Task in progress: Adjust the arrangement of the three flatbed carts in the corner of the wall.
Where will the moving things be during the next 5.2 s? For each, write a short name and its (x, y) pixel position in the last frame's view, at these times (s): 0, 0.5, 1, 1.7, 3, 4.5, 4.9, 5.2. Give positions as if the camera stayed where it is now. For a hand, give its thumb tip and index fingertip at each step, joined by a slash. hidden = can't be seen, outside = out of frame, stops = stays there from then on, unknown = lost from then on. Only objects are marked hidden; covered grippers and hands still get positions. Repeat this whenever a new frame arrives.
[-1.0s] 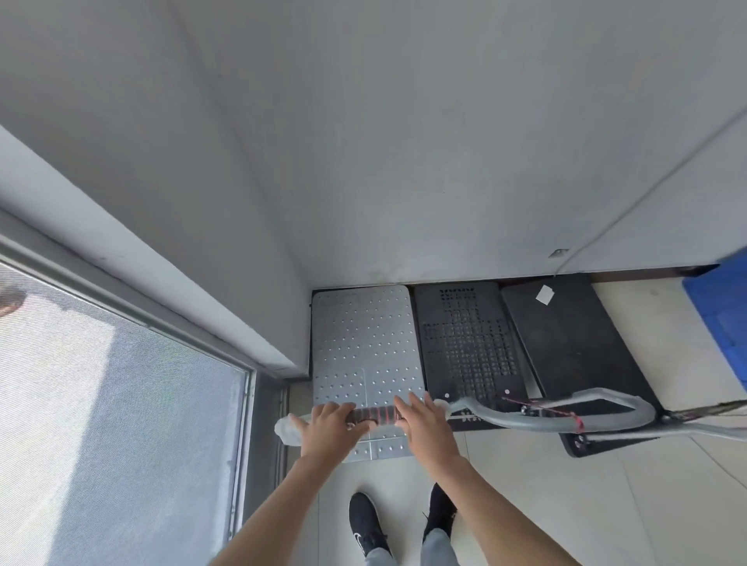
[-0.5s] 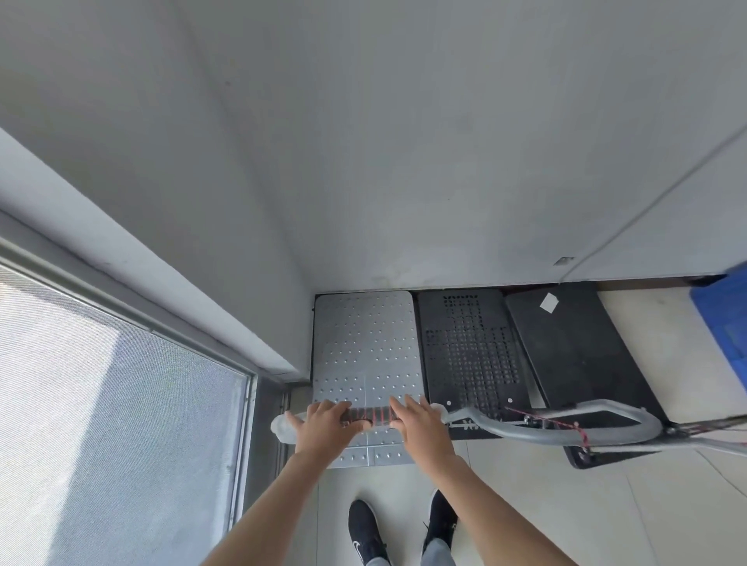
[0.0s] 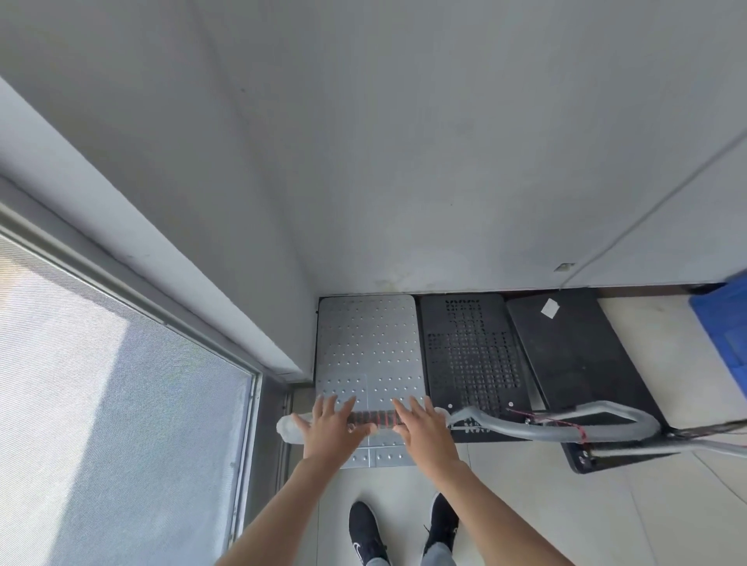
black flatbed cart with white sticker: (585, 370) (585, 370) (585, 370) (585, 370) (585, 370) (585, 370) (585, 370) (611, 372)
left hand: (372, 421)/(353, 393) (512, 438)/(483, 395) (645, 440)/(596, 406) (628, 437)/(580, 425) (611, 438)/(564, 418) outside/(719, 388) outside outside
right hand: (400, 424)/(398, 399) (515, 421)/(512, 392) (667, 444)/(659, 411) (636, 438)/(620, 409) (613, 440)/(600, 413) outside/(743, 407) outside outside

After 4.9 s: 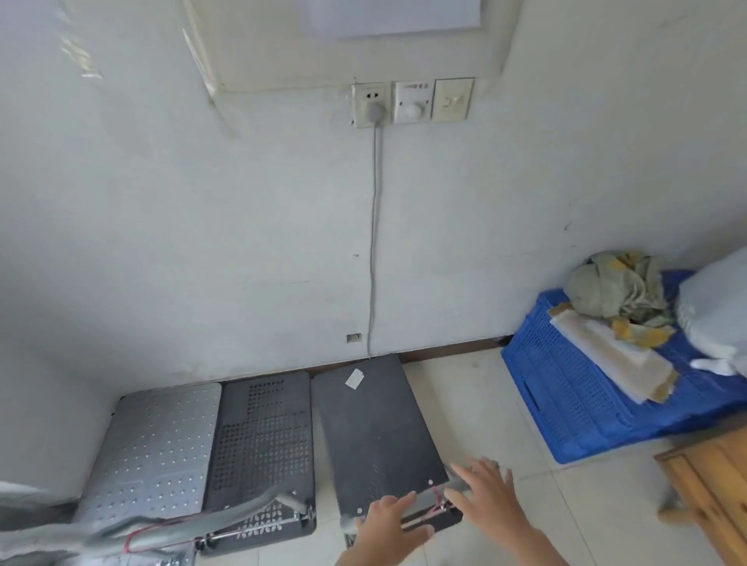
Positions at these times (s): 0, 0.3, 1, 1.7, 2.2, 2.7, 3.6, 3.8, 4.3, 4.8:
black flatbed cart with white sticker: (379, 441) (380, 442) (371, 438) (364, 441) stops
left hand: (431, 527)/(413, 488) (430, 509)/(417, 492) (378, 507)/(369, 508) (356, 515)/(345, 517) (360, 504)/(354, 503) (367, 500)/(361, 501) (313, 509)/(296, 483) (260, 528)/(244, 497) (218, 548)/(210, 504) (204, 558)/(199, 510)
right hand: (448, 491)/(452, 467) (467, 493)/(464, 462) (419, 501)/(418, 476) (402, 508)/(403, 484) (406, 496)/(403, 473) (411, 493)/(409, 470) (401, 517)/(382, 490) (363, 537)/(351, 504) outside/(328, 525) (310, 553)/(306, 501)

